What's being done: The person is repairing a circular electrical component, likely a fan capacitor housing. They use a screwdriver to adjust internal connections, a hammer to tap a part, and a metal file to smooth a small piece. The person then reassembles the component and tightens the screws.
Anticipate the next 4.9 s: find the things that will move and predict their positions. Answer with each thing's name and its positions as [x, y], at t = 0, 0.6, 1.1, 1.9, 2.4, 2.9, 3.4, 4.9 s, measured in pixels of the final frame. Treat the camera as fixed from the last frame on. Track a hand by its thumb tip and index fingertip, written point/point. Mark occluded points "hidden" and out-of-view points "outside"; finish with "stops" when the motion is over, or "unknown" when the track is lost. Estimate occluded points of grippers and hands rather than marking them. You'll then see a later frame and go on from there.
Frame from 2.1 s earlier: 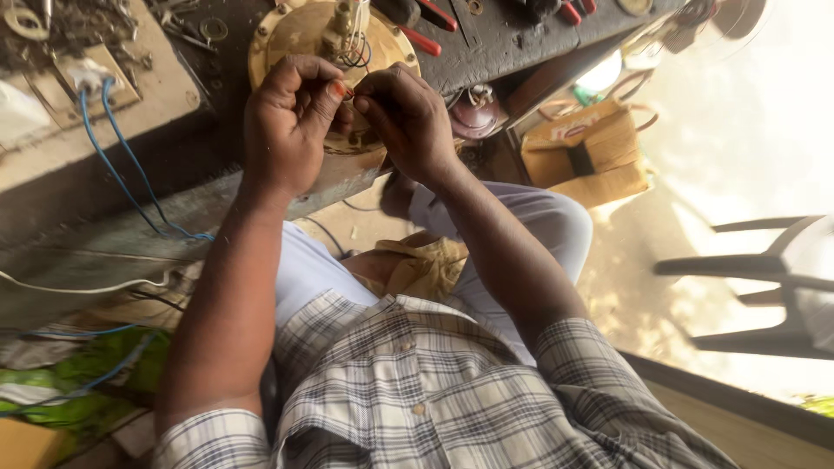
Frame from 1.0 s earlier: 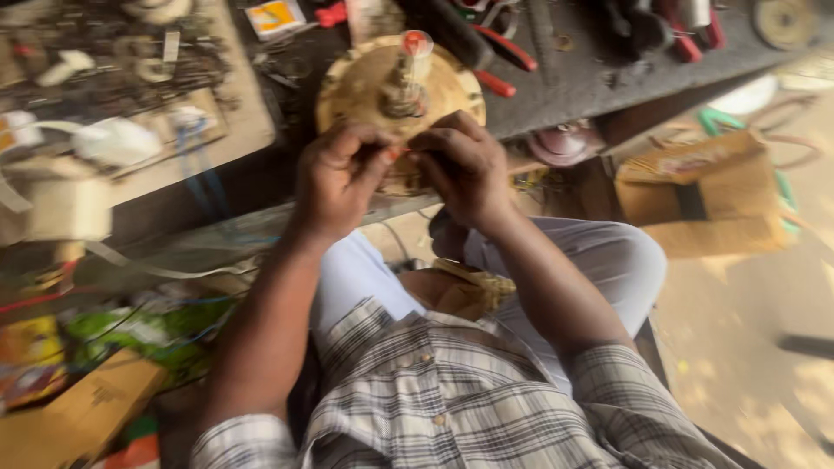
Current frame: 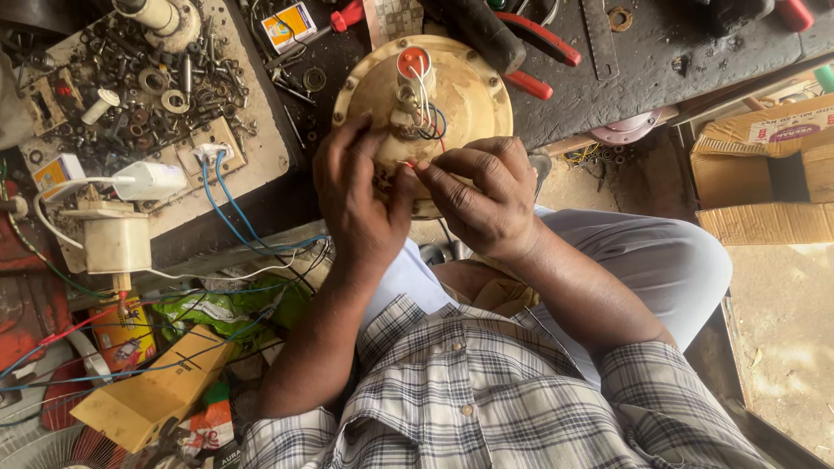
left hand: [413, 164]/[381, 124] [422, 176]/[384, 132] [423, 178]/[385, 133] [419, 173]/[385, 130] [413, 130]/[382, 62] [411, 131]/[374, 62] [415, 134]/[374, 66] [410, 139]/[363, 72]
right hand: [425, 181]/[424, 162] [440, 155]/[436, 129] [442, 147]/[437, 123] [437, 151]/[431, 124] [441, 142]/[432, 120] [435, 136]/[431, 119] [439, 133]/[431, 116] [430, 137]/[429, 120]

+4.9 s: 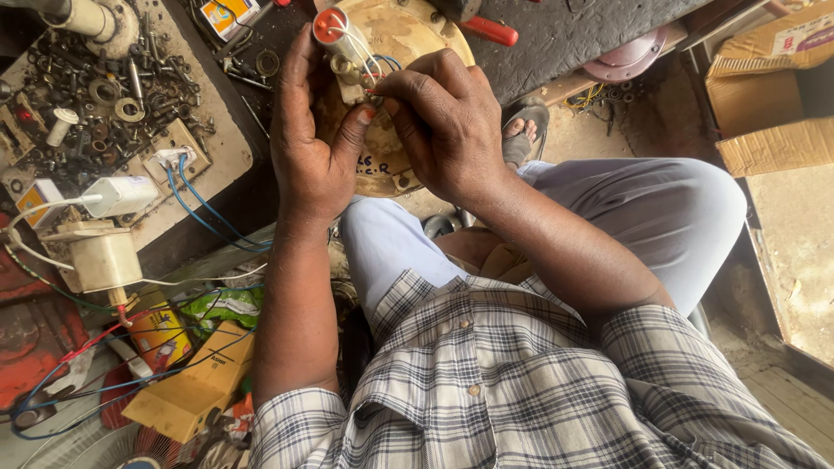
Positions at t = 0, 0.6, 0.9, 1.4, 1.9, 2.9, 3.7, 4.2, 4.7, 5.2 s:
round cream fan motor housing: [380, 91] [382, 95] [382, 95] [376, 109] [373, 107] [383, 105] stops
left hand: [372, 108]/[307, 42] [364, 111]/[295, 48] [354, 111]/[298, 47] [336, 116]/[285, 58] [332, 121]/[280, 64] [357, 109]/[297, 57] [377, 102]/[323, 30] [381, 102]/[333, 48] [383, 99]/[332, 51] [386, 94]/[333, 47]
right hand: [391, 102]/[385, 84] [383, 114]/[380, 92] [385, 130]/[372, 101] [377, 137]/[370, 109] [379, 138]/[364, 109] [392, 110]/[377, 95] [410, 94]/[392, 81] [413, 79]/[397, 71] [408, 75]/[391, 65] [406, 63]/[402, 62]

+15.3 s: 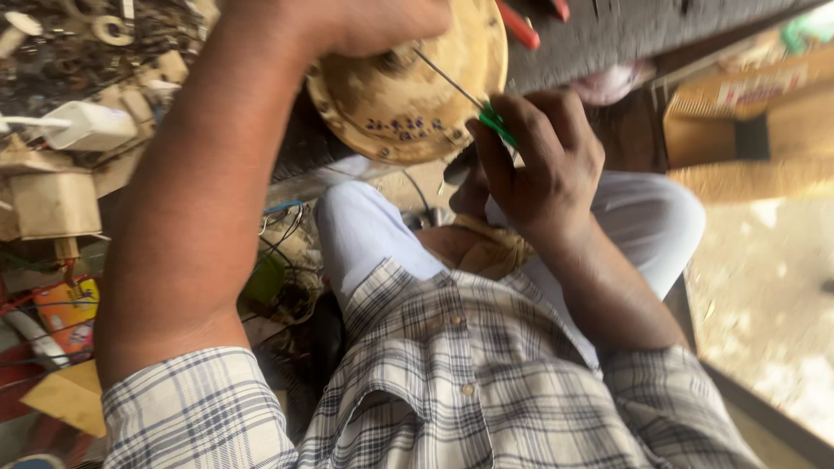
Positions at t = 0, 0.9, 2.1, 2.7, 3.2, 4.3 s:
green-handled screwdriver: [482, 109] [487, 100] [487, 87] stops
right hand: [474, 119]/[498, 101] [475, 114]/[501, 103] [477, 108]/[504, 83] [487, 104]/[502, 90] [479, 106]/[505, 81] [481, 108]/[495, 83]

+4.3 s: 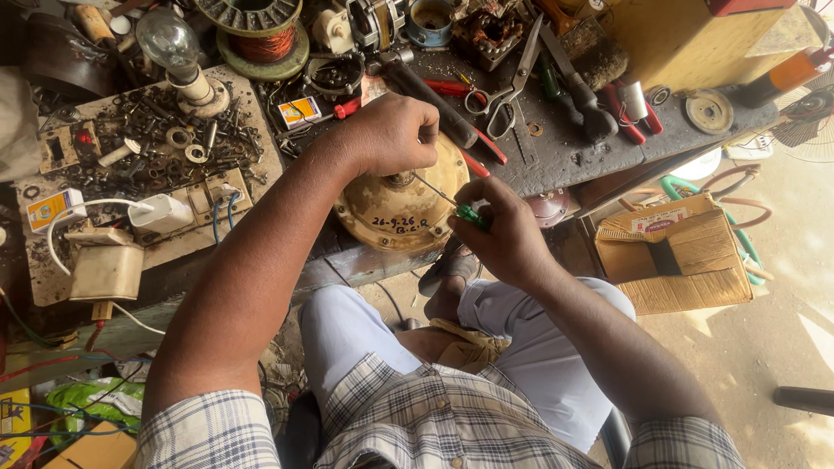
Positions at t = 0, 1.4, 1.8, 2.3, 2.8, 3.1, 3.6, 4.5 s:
green-handled screwdriver: [457, 206] [449, 206] [445, 200] [445, 201] [451, 211] [453, 210] [444, 214] [435, 214]
left hand: [426, 156]/[422, 145] [425, 155]/[418, 143] [425, 157]/[417, 144] [424, 159]/[419, 144] [451, 209]/[421, 115] [419, 184]/[362, 120] [418, 172]/[359, 118] [425, 175]/[371, 117]
right hand: [453, 218]/[462, 202] [460, 241]/[443, 203] [457, 232]/[442, 201] [448, 215]/[447, 202] [452, 224]/[461, 204] [453, 221]/[461, 212] [445, 237]/[440, 214] [435, 235]/[434, 219]

